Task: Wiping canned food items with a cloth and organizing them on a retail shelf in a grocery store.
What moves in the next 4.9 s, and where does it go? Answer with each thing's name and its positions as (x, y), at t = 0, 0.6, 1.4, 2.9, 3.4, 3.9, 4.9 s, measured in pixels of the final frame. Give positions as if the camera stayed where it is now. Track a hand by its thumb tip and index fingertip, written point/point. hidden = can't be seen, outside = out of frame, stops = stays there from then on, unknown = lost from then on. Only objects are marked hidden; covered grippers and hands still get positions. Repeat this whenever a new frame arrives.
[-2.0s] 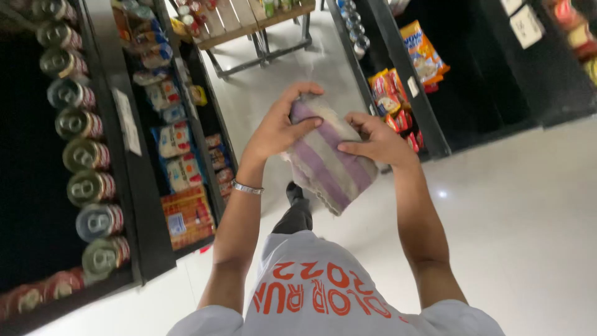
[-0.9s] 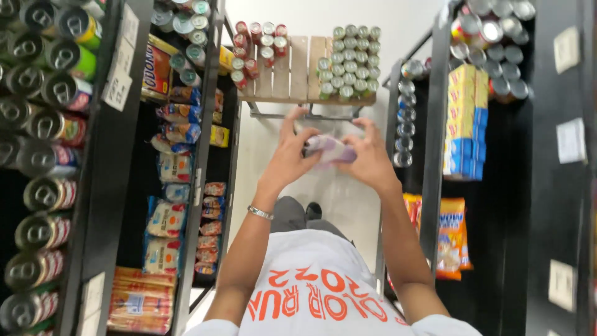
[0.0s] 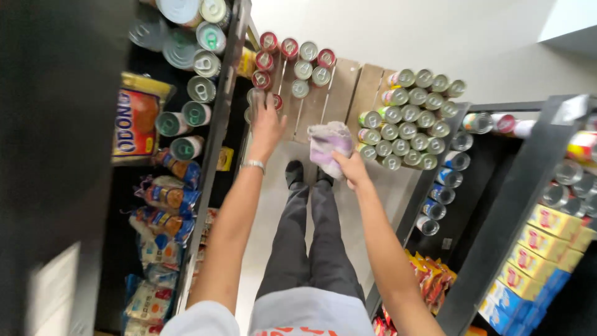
purple and white striped cloth: (329, 147) (332, 140) (381, 178) (332, 222) (357, 189) (335, 194) (311, 186)
red Mega sardine can: (275, 102) (286, 108) (305, 148) (298, 258) (306, 229) (288, 223) (253, 150)
left hand: (287, 118)/(272, 94) (289, 106)/(281, 94) (321, 190)/(297, 141) outside/(317, 287) (302, 320)/(301, 236) outside/(269, 241) (290, 211)/(202, 166)
right hand: (328, 152)/(338, 146) (331, 144)/(339, 136) (358, 203)/(377, 185) (369, 230)/(351, 206) (407, 195)/(380, 172) (339, 221)/(306, 190) (347, 183)/(323, 159)

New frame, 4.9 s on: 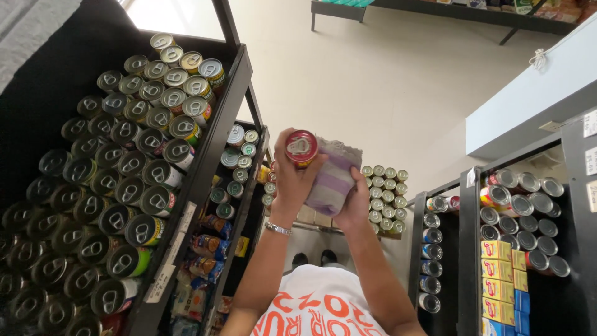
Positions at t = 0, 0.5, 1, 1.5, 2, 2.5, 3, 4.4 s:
purple and white striped cloth: (333, 177) (353, 228) (329, 253) outside outside outside outside outside
red Mega sardine can: (301, 149) (339, 247) (333, 308) outside outside outside outside outside
left hand: (330, 157)/(292, 129) (358, 256)/(350, 223) (338, 294)/(328, 269) outside outside outside outside outside
right hand: (356, 169)/(340, 163) (370, 252)/(340, 227) (348, 256)/(345, 248) outside outside outside outside outside

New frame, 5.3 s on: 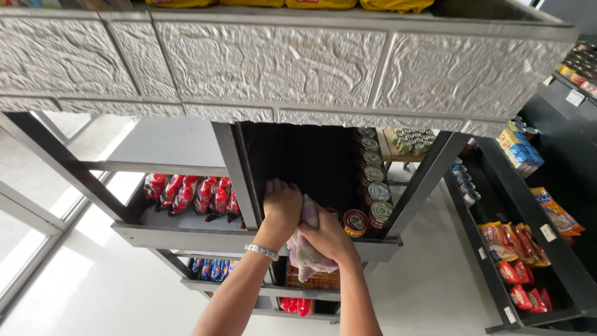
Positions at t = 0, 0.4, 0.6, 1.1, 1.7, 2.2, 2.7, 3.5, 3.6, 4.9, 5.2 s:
purple and white striped cloth: (308, 250) (307, 247) (312, 253) (369, 274) (529, 335) outside (576, 250) (505, 182) (498, 180) (463, 165) (462, 137)
red Mega sardine can: hidden hidden hidden hidden hidden hidden (402, 178) (402, 178) (402, 178) (415, 179) (449, 152)
left hand: (290, 199)/(289, 192) (292, 205)/(295, 194) (296, 211)/(296, 207) (302, 216)/(307, 214) outside/(546, 334) outside (578, 227)/(564, 227) (469, 187)/(456, 179) (463, 183)/(449, 175) (424, 176)/(419, 168) (461, 146)/(446, 139)
right hand: (295, 228)/(297, 203) (298, 229)/(309, 201) (303, 236)/(313, 208) (381, 279)/(381, 261) outside/(538, 325) outside (567, 270)/(570, 263) (504, 180)/(509, 182) (497, 177)/(501, 180) (464, 166)/(465, 163) (462, 142)/(460, 131)

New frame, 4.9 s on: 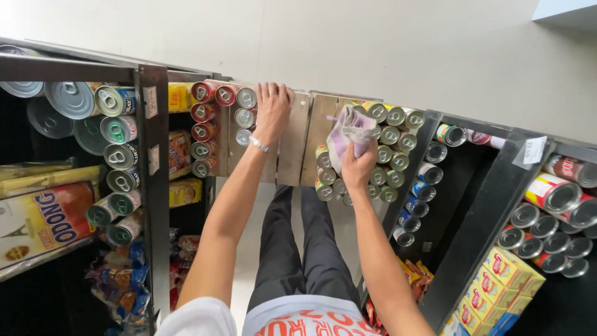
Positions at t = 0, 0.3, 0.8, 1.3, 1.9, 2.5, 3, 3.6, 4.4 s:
purple and white striped cloth: (351, 135) (330, 145) (283, 187) (215, 327) outside outside outside outside outside
red Mega sardine can: (280, 97) (309, 136) (279, 211) (197, 327) outside outside outside outside outside
left hand: (290, 105)/(283, 88) (321, 162)/(304, 111) (234, 218)/(239, 213) outside outside outside outside outside outside
right hand: (350, 142)/(359, 131) (325, 157)/(336, 121) (282, 194)/(294, 176) outside/(193, 310) outside outside outside outside outside

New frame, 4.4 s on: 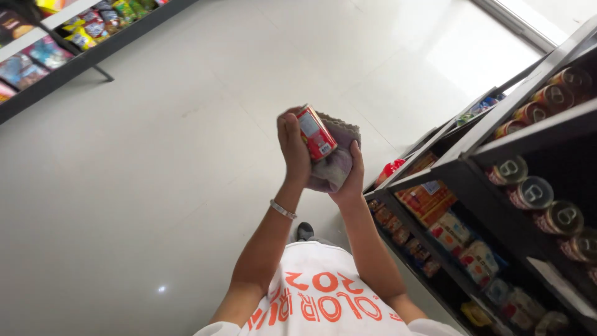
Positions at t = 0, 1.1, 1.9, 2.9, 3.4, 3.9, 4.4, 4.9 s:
purple and white striped cloth: (336, 154) (476, 159) (454, 236) (451, 227) (438, 226) (433, 231) (425, 232) outside
red Mega sardine can: (315, 133) (514, 116) (558, 223) outside outside (585, 303) (554, 301) (554, 301)
left hand: (289, 112)/(300, 109) (494, 124)/(562, 91) (529, 215)/outside outside outside outside/(594, 328) (583, 332)/(579, 315) (365, 319)/outside
right hand: (361, 144)/(335, 136) (504, 144)/(497, 160) (445, 230)/(464, 244) (443, 219)/(456, 231) (434, 221)/(442, 232) (427, 227)/(427, 230) (422, 231)/(425, 235) (348, 330)/(359, 331)

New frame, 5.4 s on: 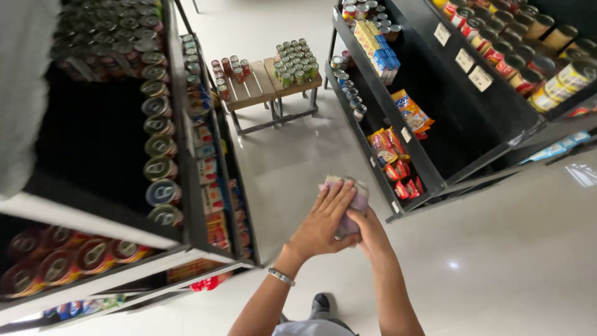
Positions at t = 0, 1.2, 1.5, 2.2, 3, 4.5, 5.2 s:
purple and white striped cloth: (347, 201) (337, 64) (325, 57) (269, 51) (262, 57) outside (261, 30)
red Mega sardine can: (226, 63) (226, 63) (226, 63) (226, 63) (221, 37) outside outside
left hand: (356, 241)/(353, 189) (309, 72)/(290, 54) (293, 67)/(275, 56) (237, 76)/(227, 62) (223, 46)/(220, 38) outside outside/(272, 1)
right hand: (345, 210)/(345, 201) (335, 63)/(339, 68) (322, 56)/(325, 60) (267, 50)/(272, 55) (263, 54)/(263, 58) (316, 3)/(313, 0) (285, 19)/(274, 35)

